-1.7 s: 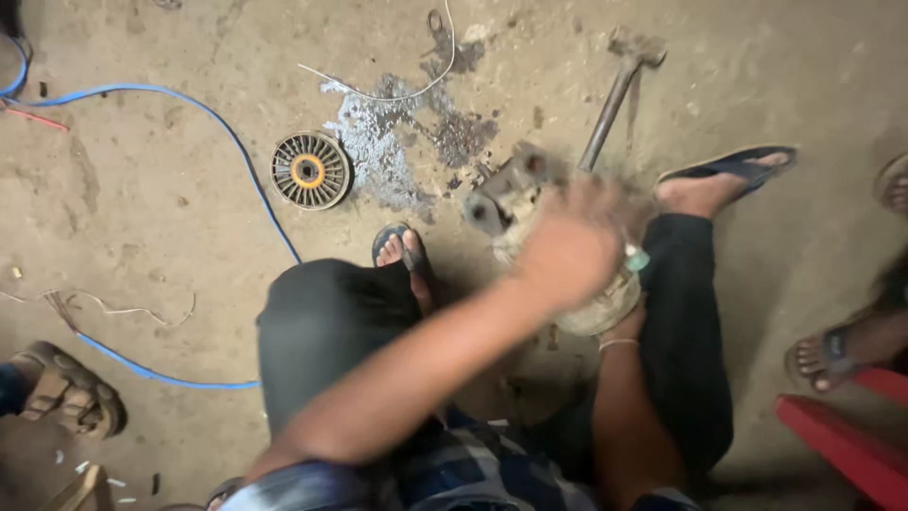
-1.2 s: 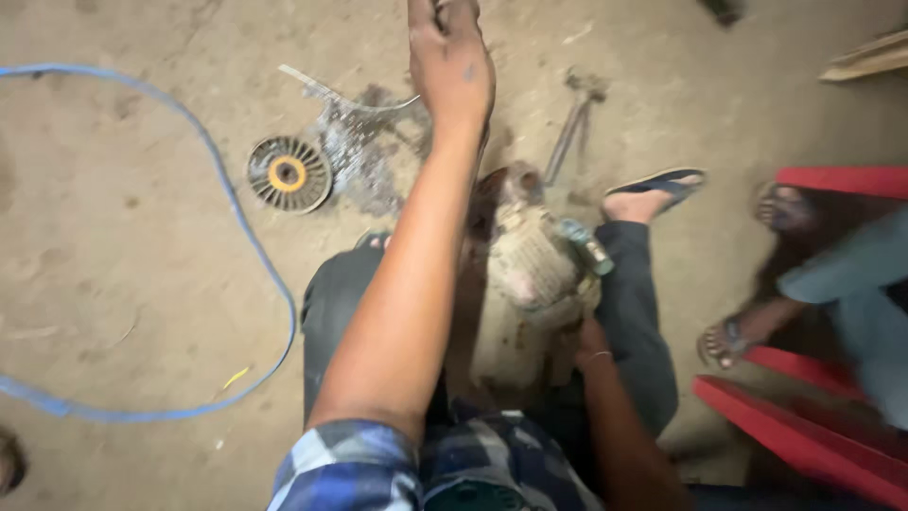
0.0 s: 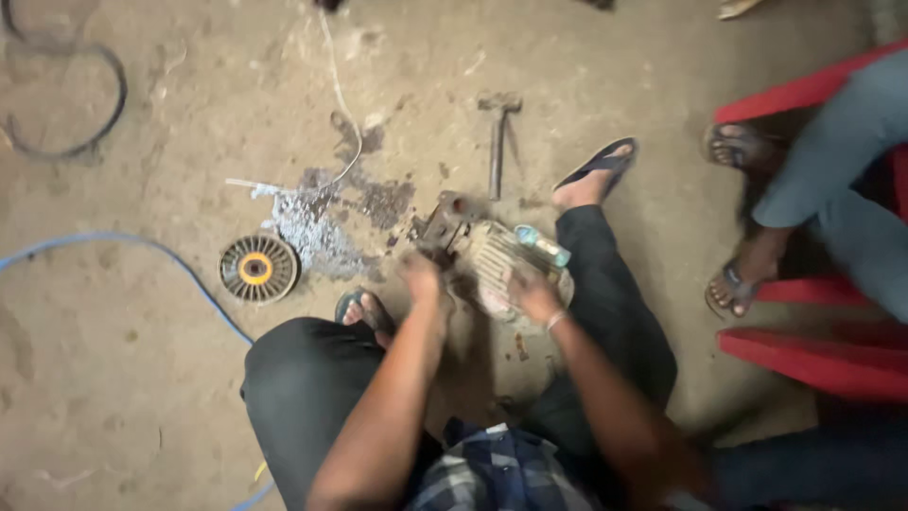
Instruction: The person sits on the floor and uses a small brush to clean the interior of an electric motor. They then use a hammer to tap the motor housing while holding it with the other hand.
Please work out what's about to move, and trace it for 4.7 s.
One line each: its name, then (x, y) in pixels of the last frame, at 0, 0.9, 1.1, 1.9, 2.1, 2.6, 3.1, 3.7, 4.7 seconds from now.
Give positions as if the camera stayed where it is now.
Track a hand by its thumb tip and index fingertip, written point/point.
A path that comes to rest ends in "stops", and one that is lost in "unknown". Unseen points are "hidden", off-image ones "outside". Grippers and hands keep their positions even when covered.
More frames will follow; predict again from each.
left hand: (398, 214)/(389, 228) (427, 217)/(408, 234) (424, 210)/(411, 201) (203, 481)/(249, 487) (237, 459)/(275, 460) (325, 350)/(347, 329) (220, 113)/(241, 97) (129, 171)/(179, 174) (127, 182)/(162, 142)
right hand: (494, 266)/(499, 261) (700, 259)/(685, 247) (696, 367)/(685, 357) (624, 384)/(637, 375) (629, 383)/(645, 374) (672, 361)/(697, 347) (600, 293)/(597, 281) (479, 247)/(482, 239) (463, 226)/(468, 223)

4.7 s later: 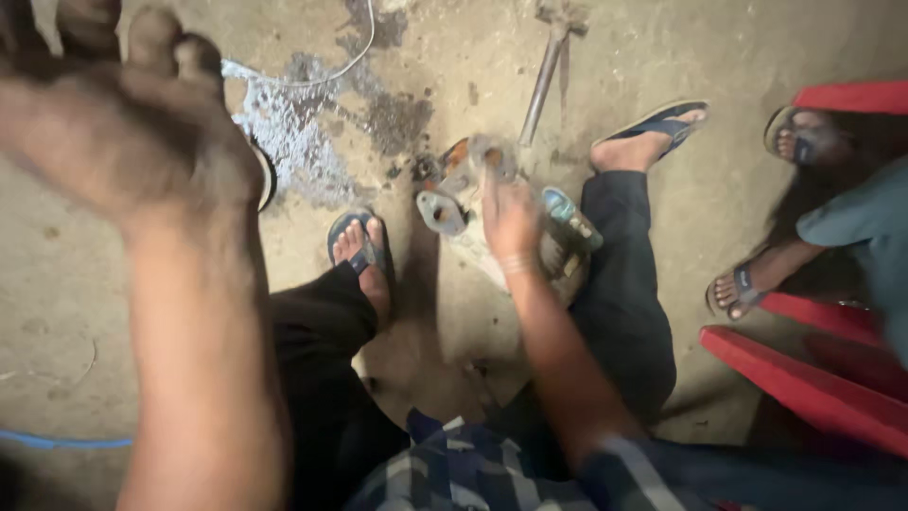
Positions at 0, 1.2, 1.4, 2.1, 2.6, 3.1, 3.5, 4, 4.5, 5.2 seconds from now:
left hand: outside outside/(122, 7) outside outside outside outside (27, 13)/outside outside outside outside
right hand: (486, 180)/(493, 176) (505, 180)/(513, 177) (521, 126)/(526, 118) (513, 179)/(516, 172) (493, 135)/(496, 123) (493, 133)/(498, 127) (538, 172)/(537, 159) (529, 175)/(530, 163) (502, 195)/(506, 182) (492, 174)/(500, 171)

